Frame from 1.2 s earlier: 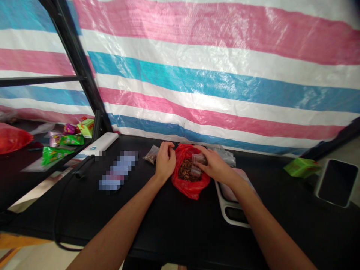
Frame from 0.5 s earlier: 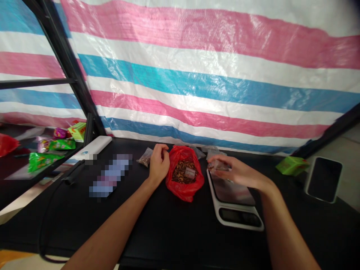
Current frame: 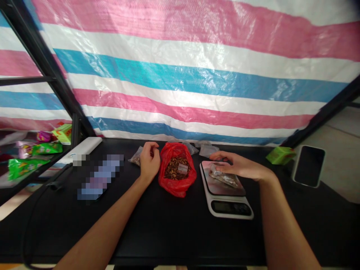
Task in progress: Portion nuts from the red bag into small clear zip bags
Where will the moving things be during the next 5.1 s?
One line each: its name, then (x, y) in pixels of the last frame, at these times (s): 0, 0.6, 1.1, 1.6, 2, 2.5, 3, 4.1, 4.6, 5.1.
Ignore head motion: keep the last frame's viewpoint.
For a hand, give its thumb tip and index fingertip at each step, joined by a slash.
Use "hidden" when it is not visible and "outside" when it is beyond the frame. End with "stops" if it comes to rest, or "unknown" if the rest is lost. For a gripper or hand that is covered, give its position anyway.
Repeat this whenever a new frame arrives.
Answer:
small clear zip bag of nuts: (223, 178) (225, 179) (224, 176) (192, 156) (188, 159) (188, 156) (201, 154) (221, 174) (218, 169) (185, 162)
left hand: (155, 149)/(158, 147) (151, 150)/(155, 150) (153, 151)/(157, 152) (154, 150)/(158, 152) (154, 150)/(159, 153) (154, 151)/(158, 153) (155, 151)/(160, 153) (155, 151)/(159, 153) (171, 156)/(174, 151) (181, 159)/(182, 155)
right hand: (216, 168)/(209, 160) (224, 177)/(213, 162) (221, 181)/(215, 171) (192, 159)/(187, 156) (189, 160)/(183, 157) (188, 160)/(183, 151) (200, 158)/(194, 150) (223, 164)/(211, 161) (219, 163)/(215, 159) (187, 160)/(191, 157)

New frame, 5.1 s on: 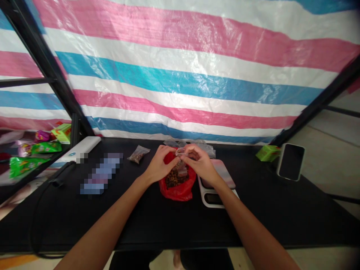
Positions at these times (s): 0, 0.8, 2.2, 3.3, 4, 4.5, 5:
small clear zip bag of nuts: (181, 160) (181, 159) (152, 145) (146, 149) stops
small clear zip bag: hidden hidden (185, 144) (184, 145) (156, 146) (164, 153) (163, 153)
small clear plastic scoop cup: (182, 173) (182, 173) (182, 173) (182, 173) (182, 171) (186, 165) (184, 182)
left hand: (177, 157)/(178, 153) (173, 153)/(177, 155) (142, 143)/(143, 146) (165, 148)/(166, 149) (160, 144)/(159, 148) (170, 156)/(163, 155) (164, 157)/(161, 155)
right hand: (182, 157)/(186, 154) (186, 153)/(188, 146) (186, 161)/(179, 156) (190, 150)/(188, 147) (184, 169)/(180, 163) (189, 168)/(182, 163) (192, 187)/(179, 179)

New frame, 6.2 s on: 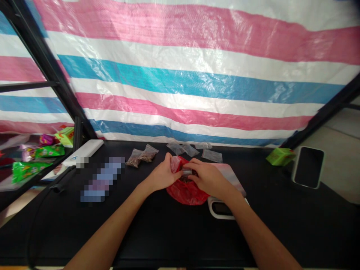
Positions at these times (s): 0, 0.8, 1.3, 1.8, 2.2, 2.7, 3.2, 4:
small clear zip bag: (175, 163) (165, 156) (166, 157) (168, 158) (169, 157) (168, 158) (166, 158) (165, 155)
red plastic bag of nuts: (186, 184) (180, 176) (180, 176) (178, 178) (180, 179) (180, 180) (180, 181) (179, 177)
left hand: (181, 170)/(173, 164) (166, 162)/(163, 158) (168, 163)/(166, 160) (169, 164)/(167, 160) (172, 165)/(171, 161) (177, 165)/(174, 159) (177, 164)/(175, 159) (172, 158)/(168, 155)
right hand: (191, 175)/(183, 170) (192, 180)/(186, 179) (188, 175)/(185, 169) (190, 174)/(182, 168) (186, 176)/(182, 168) (189, 176)/(183, 167) (186, 175)/(183, 167) (187, 172)/(184, 164)

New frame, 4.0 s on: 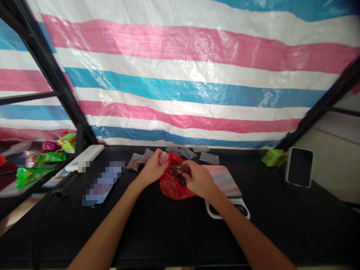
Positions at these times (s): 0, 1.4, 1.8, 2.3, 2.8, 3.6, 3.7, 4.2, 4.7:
small clear zip bag: (164, 158) (173, 166) (175, 170) (176, 170) (165, 158) (162, 164) stops
small clear plastic scoop cup: (185, 169) (180, 166) (181, 167) (181, 165) (185, 163) (181, 168) (181, 172) (181, 173) (180, 175)
left hand: (170, 161)/(167, 158) (182, 171)/(180, 160) (185, 172)/(182, 165) (187, 172)/(187, 164) (173, 158)/(171, 155) (169, 168)/(171, 169) (169, 167)/(171, 168) (175, 167)/(174, 169) (175, 164)/(174, 165)
right hand: (185, 174)/(182, 167) (185, 171)/(176, 161) (184, 170)/(177, 162) (184, 169)/(181, 162) (190, 165)/(187, 159) (188, 169)/(182, 163) (187, 173)/(183, 168) (185, 176)/(184, 171) (181, 178)/(179, 171)

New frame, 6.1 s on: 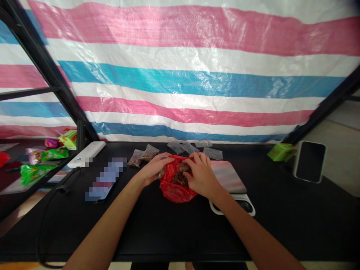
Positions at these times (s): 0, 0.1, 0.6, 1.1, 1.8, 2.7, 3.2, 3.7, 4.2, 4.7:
small clear zip bag: (161, 173) (161, 172) (166, 158) (171, 160) (174, 165) (174, 164) (173, 160) (159, 168) (159, 199) (159, 189)
small clear plastic scoop cup: (184, 168) (184, 168) (187, 164) (180, 159) (180, 164) (180, 160) (184, 155) (191, 158) (185, 168) (185, 174)
left hand: (177, 160)/(176, 159) (177, 159)/(176, 159) (174, 157)/(174, 153) (178, 162)/(177, 156) (179, 167)/(180, 161) (181, 164)/(180, 161) (182, 160)/(179, 158) (165, 157)/(166, 159) (180, 214)/(173, 207) (175, 202)/(175, 197)
right hand: (185, 173)/(183, 163) (186, 173)/(183, 163) (186, 168)/(183, 160) (183, 165)/(180, 155) (182, 168)/(176, 159) (184, 162)/(181, 156) (188, 160)/(184, 150) (196, 156)/(189, 153) (192, 168)/(183, 167) (192, 174)/(181, 172)

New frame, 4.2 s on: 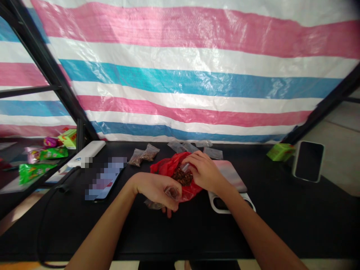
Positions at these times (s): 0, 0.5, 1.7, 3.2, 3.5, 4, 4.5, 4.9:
small clear zip bag: (161, 199) (161, 188) (158, 166) (179, 165) (178, 163) (174, 157) (156, 153) (162, 173)
small clear plastic scoop cup: (186, 168) (187, 174) (180, 171) (182, 163) (183, 160) (196, 150) (187, 167) (188, 165)
left hand: (182, 214)/(175, 207) (178, 202)/(178, 197) (166, 156)/(165, 156) (190, 168)/(187, 159) (190, 167)/(186, 156) (183, 156)/(180, 152) (163, 153)/(158, 152) (176, 169)/(168, 162)
right hand: (194, 168)/(184, 167) (193, 174)/(183, 172) (187, 172)/(179, 170) (187, 165)/(180, 158) (190, 162)/(181, 157) (201, 153)/(197, 146) (195, 168)/(187, 165) (195, 167)/(186, 161)

